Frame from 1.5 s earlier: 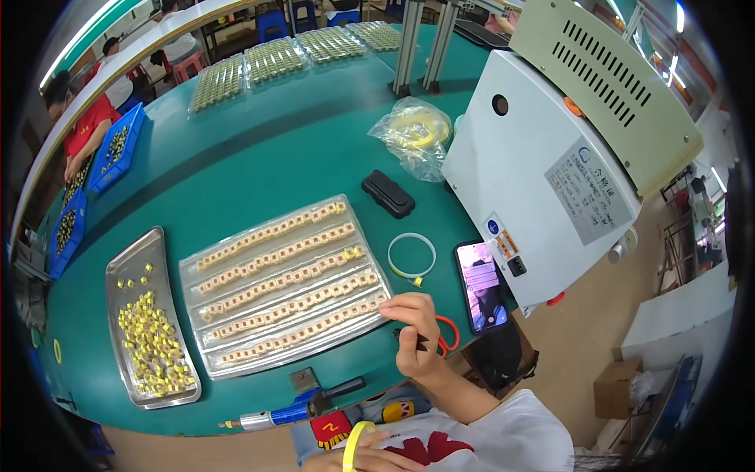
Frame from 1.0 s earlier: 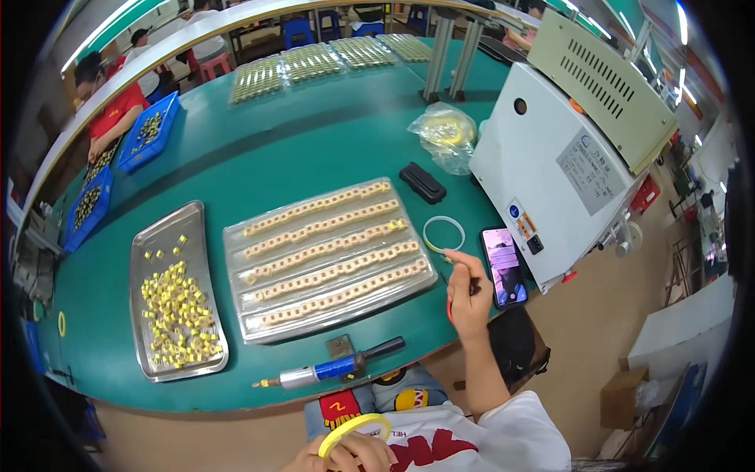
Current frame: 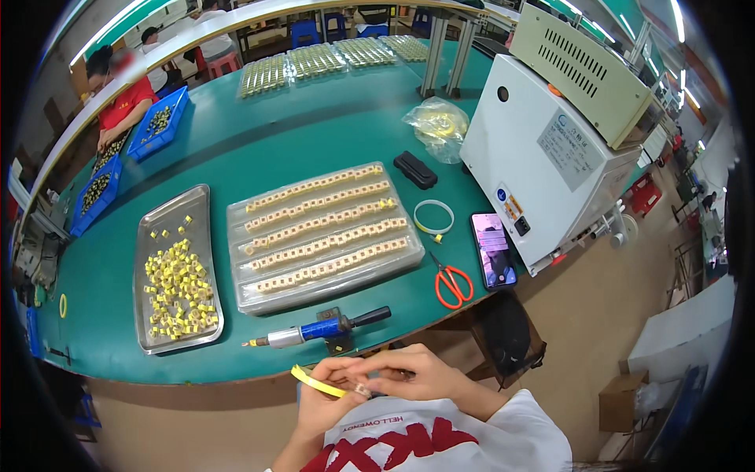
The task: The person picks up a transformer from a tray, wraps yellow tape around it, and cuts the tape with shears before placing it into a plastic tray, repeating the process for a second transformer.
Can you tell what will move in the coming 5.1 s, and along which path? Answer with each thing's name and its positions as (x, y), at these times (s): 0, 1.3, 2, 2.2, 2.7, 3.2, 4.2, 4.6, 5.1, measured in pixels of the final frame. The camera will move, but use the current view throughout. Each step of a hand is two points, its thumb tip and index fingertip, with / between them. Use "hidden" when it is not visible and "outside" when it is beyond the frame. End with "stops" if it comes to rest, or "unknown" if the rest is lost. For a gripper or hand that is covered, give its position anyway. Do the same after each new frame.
yellow tape roll: (319, 381) (295, 394) (292, 411) (289, 412) (283, 408) (281, 408) (293, 392) stops
small black snips: (401, 374) (371, 370) (371, 372) (369, 374) (360, 371) (367, 369) (380, 375) (372, 370) (374, 371)
small yellow transformer with pins: (361, 388) (343, 392) (347, 393) (345, 394) (341, 393) (340, 390) (336, 399) (348, 400) (344, 398)
left hand: (366, 394)/(354, 362) (348, 392)/(338, 384) (339, 389)/(338, 384) (345, 392)/(335, 384) (346, 395)/(332, 387) (344, 394)/(331, 385) (336, 404)/(337, 394) (350, 403)/(344, 392) (345, 402)/(340, 390)
right hand: (370, 388)/(355, 369) (347, 387)/(341, 385) (343, 386)/(336, 381) (340, 389)/(340, 388) (340, 397)/(333, 388) (343, 395)/(331, 383) (348, 401)/(338, 390) (348, 397)/(340, 387) (353, 403)/(342, 388)

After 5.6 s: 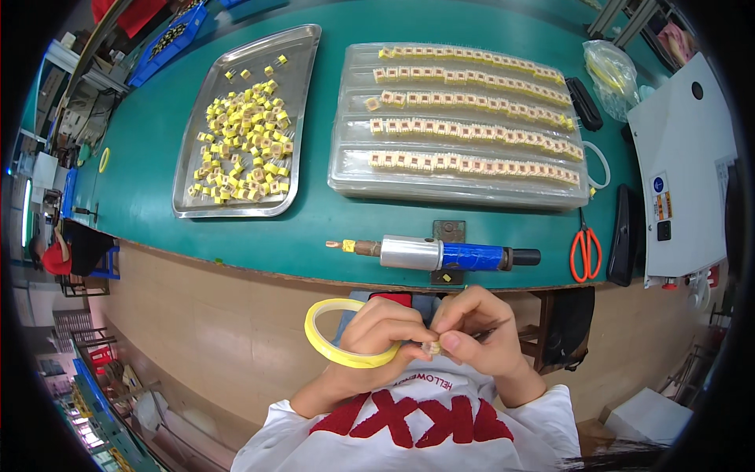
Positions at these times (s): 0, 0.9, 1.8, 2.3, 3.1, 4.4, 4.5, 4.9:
yellow tape roll: (352, 333) (352, 328) (344, 336) (333, 321) (291, 268) (351, 317) (351, 316) (349, 278)
small black snips: (480, 336) (483, 349) (464, 342) (454, 328) (476, 320) (417, 322) (408, 322) (395, 284)
small yellow transformer with pins: (434, 347) (425, 348) (428, 343) (405, 337) (322, 248) (334, 245) stops
left hand: (439, 350)/(423, 337) (429, 350)/(417, 334) (430, 343)/(415, 332) (413, 334)/(402, 322) (340, 256)/(332, 246) (396, 356)/(393, 342) (395, 358)/(392, 343) (360, 289)/(386, 327)
right hand: (440, 341)/(442, 325) (435, 357)/(430, 332) (430, 350)/(434, 330) (420, 344)/(415, 322) (458, 333)/(440, 325) (374, 345)/(360, 321) (366, 348)/(359, 329) (362, 273)/(357, 269)

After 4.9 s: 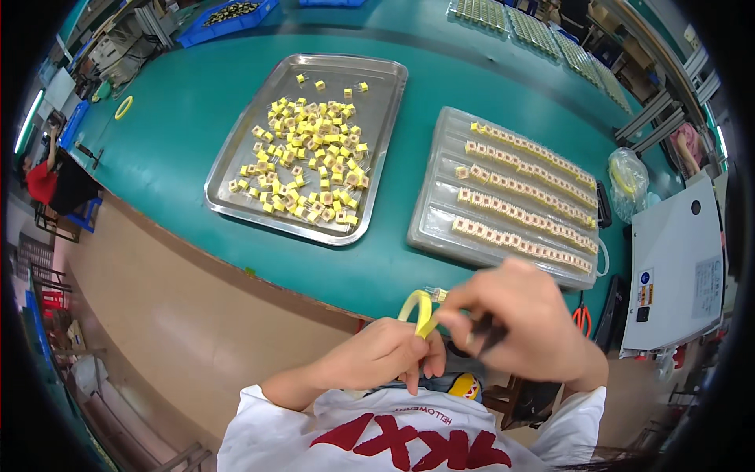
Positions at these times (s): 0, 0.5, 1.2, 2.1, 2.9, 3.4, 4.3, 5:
yellow tape roll: (414, 321) (418, 310) (417, 303) (418, 303) (418, 304) (421, 291) (420, 306) (419, 304)
small black snips: (487, 333) (491, 269) (470, 262) (490, 289) (480, 276) (594, 330) (535, 381) (571, 291)
small yellow transformer with pins: (440, 295) (440, 295) (440, 295) (439, 298) (438, 299) (440, 297) (431, 280) (426, 285)
black crank handle of the winding jig: hidden hidden hidden hidden hidden (558, 326) (527, 338) (550, 283)
left hand: (432, 333)/(434, 367) (429, 328)/(437, 364) (431, 326)/(438, 352) (433, 323)/(440, 351) (431, 318)/(438, 350) (432, 323)/(435, 337) (414, 339)/(417, 350) (418, 327)/(421, 339)
right hand: (455, 321)/(458, 318) (456, 292)/(460, 288) (443, 291)/(448, 303) (452, 308)/(453, 300) (450, 307)/(449, 305) (588, 296)/(576, 262) (537, 353)/(543, 328) (581, 274)/(577, 254)

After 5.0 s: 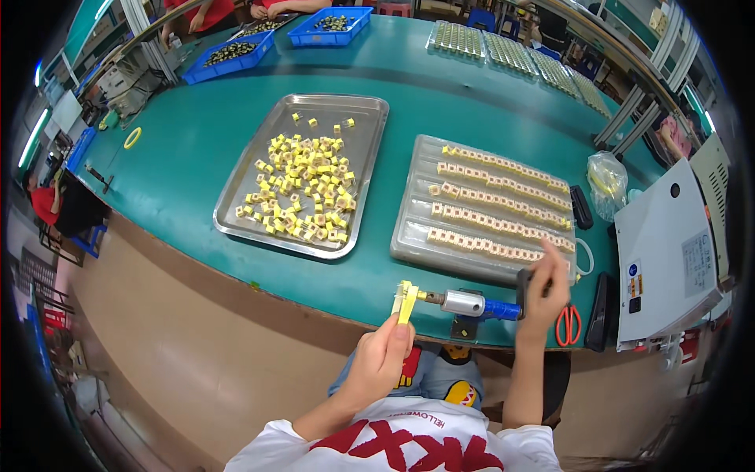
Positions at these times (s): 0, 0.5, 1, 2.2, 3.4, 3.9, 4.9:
yellow tape roll: (403, 307) (406, 302) (407, 304) (404, 301) (403, 294) (371, 274) (396, 346)
small black snips: (547, 287) (581, 306) (593, 351) hidden hidden hidden (556, 378)
small yellow transformer with pins: (409, 291) (409, 299) (412, 306) (419, 297) (419, 293) (419, 293) (515, 370)
black crank handle of the winding jig: (526, 282) (547, 290) (552, 324) (530, 317) hidden (530, 318) (530, 318)
left hand: (403, 326)/(408, 340) (405, 319)/(409, 334) (406, 324)/(408, 338) (411, 319)/(415, 340) (410, 312)/(417, 327) (402, 300)/(399, 279) (434, 398)/(449, 363)
right hand: (554, 269)/(549, 252) (587, 271)/(587, 248) (601, 308)/(604, 286) (534, 318)/(532, 297) (443, 319)/(442, 300) (457, 379)/(460, 354) (521, 374)/(523, 360)

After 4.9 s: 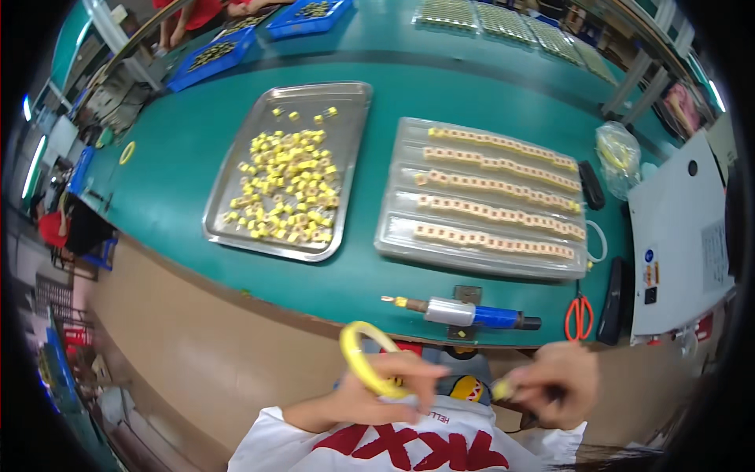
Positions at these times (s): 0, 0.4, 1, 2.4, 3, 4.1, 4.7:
yellow tape roll: (373, 359) (370, 352) (370, 353) (359, 353) (351, 356) (369, 353) (363, 350)
small black snips: (552, 393) (484, 377) (461, 368) (452, 356) (457, 355) (470, 364) (470, 369)
small yellow transformer with pins: (503, 388) (412, 373) (421, 378) (422, 371) (420, 366) (430, 376) (428, 372)
left hand: (416, 412)/(429, 377) (429, 397)/(430, 365) (430, 391)/(427, 368) (426, 378)/(425, 359) (420, 368)/(417, 360) (428, 384)/(426, 370) (425, 374)/(420, 362)
right hand: (514, 386)/(516, 372) (441, 380)/(444, 359) (432, 378)/(422, 372) (422, 377)/(422, 370) (424, 374)/(420, 360) (434, 384)/(437, 370) (434, 374)/(431, 359)

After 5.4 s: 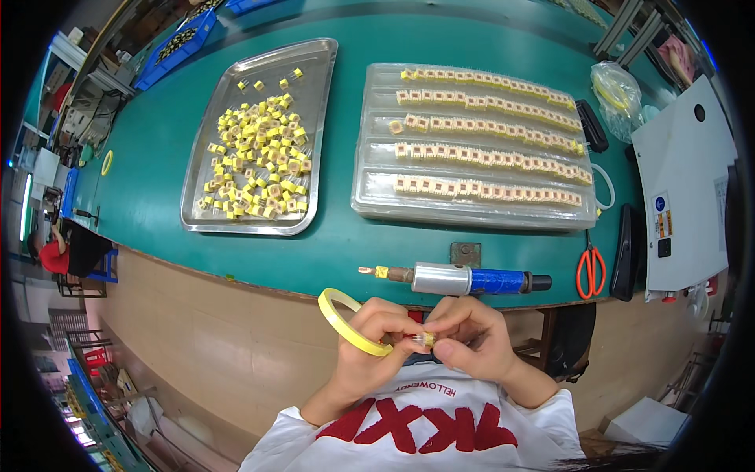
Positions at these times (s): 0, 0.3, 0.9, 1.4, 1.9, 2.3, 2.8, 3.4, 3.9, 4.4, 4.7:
yellow tape roll: (354, 322) (349, 325) (354, 317) (331, 309) (306, 270) (324, 268) (316, 265) (356, 296) (378, 321) (379, 301) (371, 298)
small black snips: (473, 340) (473, 331) (467, 339) (461, 332) (488, 331) (469, 348) (462, 354) (436, 333) (418, 360) (487, 231) (436, 354)
small yellow transformer with pins: (427, 339) (426, 341) (417, 348) (400, 327) (358, 271) (369, 271) stops
left hand: (425, 338)/(419, 325) (423, 337)/(415, 327) (420, 343)/(412, 331) (401, 323)/(390, 310) (377, 274)/(364, 259) (389, 280)/(375, 259) (390, 273)/(383, 252) (410, 324)/(409, 289) (409, 356)/(421, 328) (393, 318)/(429, 326) (385, 318)/(417, 326)
right hand: (433, 352)/(430, 329) (435, 347)/(430, 330) (431, 355)/(427, 336) (421, 342)/(418, 322) (460, 327)/(459, 314) (434, 337)/(431, 324) (423, 339)/(417, 325) (403, 327)/(399, 307) (395, 347)/(395, 330) (427, 250)/(423, 224) (399, 345)/(383, 306)

